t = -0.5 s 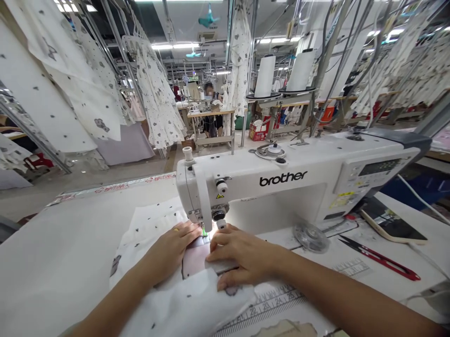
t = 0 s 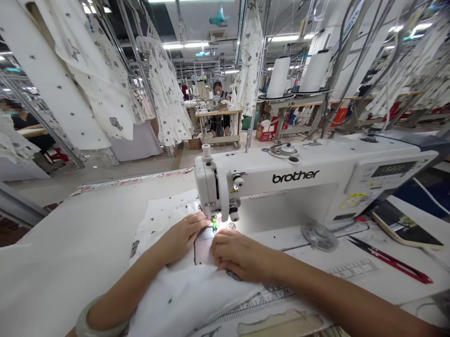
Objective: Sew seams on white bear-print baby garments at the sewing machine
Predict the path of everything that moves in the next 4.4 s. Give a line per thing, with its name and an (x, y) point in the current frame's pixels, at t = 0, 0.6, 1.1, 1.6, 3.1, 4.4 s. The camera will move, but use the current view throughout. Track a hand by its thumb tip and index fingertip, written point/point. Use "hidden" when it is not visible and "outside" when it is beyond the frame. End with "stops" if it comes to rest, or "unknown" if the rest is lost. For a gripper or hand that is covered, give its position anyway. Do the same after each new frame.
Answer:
small white bear-print bodice piece: (179, 276) (145, 266) (153, 269) (158, 254) (164, 246) (160, 238)
left hand: (199, 229)/(211, 223) (195, 248)/(201, 233) (214, 271)/(212, 254) (206, 253)/(220, 243) (199, 242)/(220, 241) (200, 233)/(214, 228)
right hand: (218, 263)/(221, 266) outside (225, 304)/(224, 282) (226, 288)/(227, 264) (225, 259)/(225, 245) (227, 248)/(228, 242)

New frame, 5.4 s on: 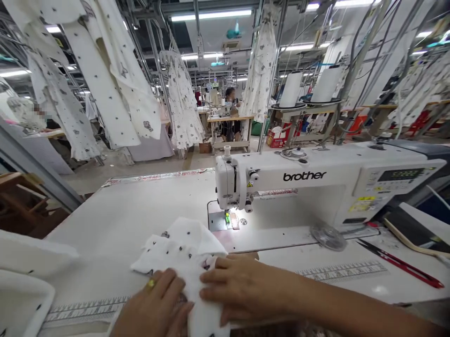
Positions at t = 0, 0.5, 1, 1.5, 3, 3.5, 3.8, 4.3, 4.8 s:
small white bear-print bodice piece: (188, 262) (193, 264) (202, 263) (204, 267) (212, 269) (212, 272) (167, 211) stops
large white bear-print garment panel: (25, 267) (25, 267) (25, 267) (25, 267) outside outside (83, 280) (109, 303) (170, 282)
left hand: (187, 305)/(186, 293) (212, 272)/(214, 264) (232, 264)/(233, 235) (231, 258)/(231, 231) outside unknown
right hand: (219, 324)/(205, 300) (235, 257)/(237, 248) (236, 240)/(233, 235) (237, 238)/(230, 234) (238, 243)/(228, 241) (239, 249)/(225, 238) outside/(175, 332) (204, 286)/(206, 243) (249, 298)/(232, 235)

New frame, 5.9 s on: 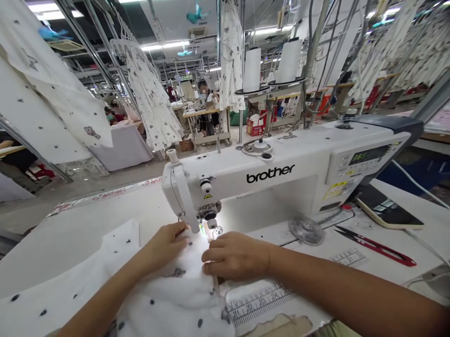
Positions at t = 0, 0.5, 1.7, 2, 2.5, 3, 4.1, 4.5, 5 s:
large white bear-print garment panel: (137, 295) (137, 291) (124, 297) (124, 295) (125, 297) (130, 293) (126, 288) (128, 281) (128, 281)
right hand: (210, 275)/(207, 272) (213, 279)/(216, 280) (208, 266)/(201, 259) (209, 267)/(212, 260) (208, 256)/(203, 246) (211, 260)/(206, 246) (215, 290)/(221, 292) (215, 287)/(219, 286) (218, 290)/(219, 292)

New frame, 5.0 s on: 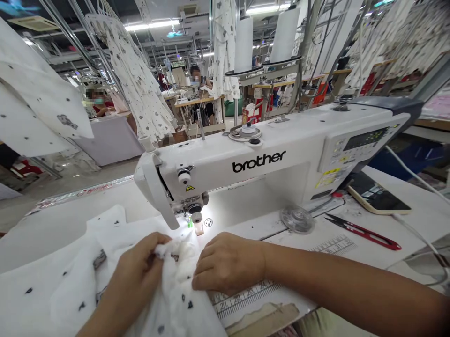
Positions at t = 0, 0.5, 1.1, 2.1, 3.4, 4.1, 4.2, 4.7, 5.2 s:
large white bear-print garment panel: (105, 281) (108, 282) (105, 287) (105, 287) (114, 283) (116, 274) (114, 275) (100, 286) (99, 289)
left hand: (160, 260)/(171, 250) (175, 265)/(187, 264) (169, 269)/(182, 257) (177, 249)/(187, 242) (181, 252)/(198, 247) (183, 253)/(196, 250) (180, 260)/(199, 245) (177, 263)/(196, 248) (177, 247)/(194, 238)
right hand: (204, 283)/(206, 284) (204, 298)/(213, 285) (196, 289)/(212, 277) (201, 261)/(185, 260) (202, 265)/(212, 258) (204, 275)/(209, 267) (204, 273)/(212, 266) (197, 248)/(198, 241) (198, 241)/(198, 234)

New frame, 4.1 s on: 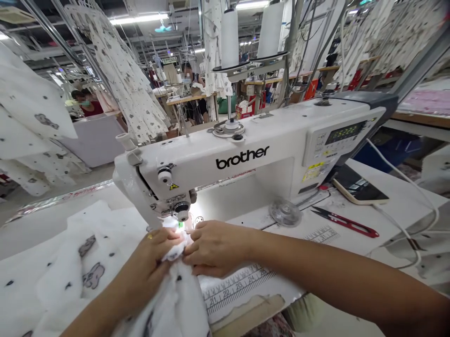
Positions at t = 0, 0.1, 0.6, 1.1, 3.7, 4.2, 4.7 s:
large white bear-print garment panel: (102, 276) (100, 278) (85, 290) (84, 293) outside outside outside
left hand: (173, 252)/(186, 248) (170, 259)/(189, 243) (167, 262)/(186, 246) (167, 246)/(184, 236) unknown
right hand: (194, 272)/(199, 263) (194, 270)/(202, 262) (187, 246)/(188, 239) (188, 239)/(189, 232) outside outside outside

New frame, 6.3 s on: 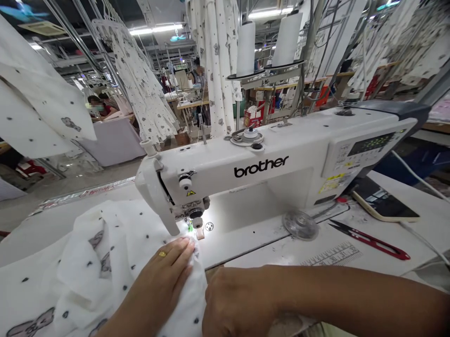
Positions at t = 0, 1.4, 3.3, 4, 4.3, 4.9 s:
large white bear-print garment panel: (102, 276) (101, 281) (92, 295) (88, 288) (94, 285) (103, 284)
left hand: (188, 265)/(197, 246) (181, 264)/(198, 251) (185, 273)/(189, 248) (175, 248)/(165, 266) (183, 247)/(172, 265) (185, 259)/(190, 258)
right hand: outside (203, 286)/(207, 296) (199, 245)/(196, 238) (197, 250)/(200, 251) (204, 256)/(199, 261) (211, 266)/(211, 274)

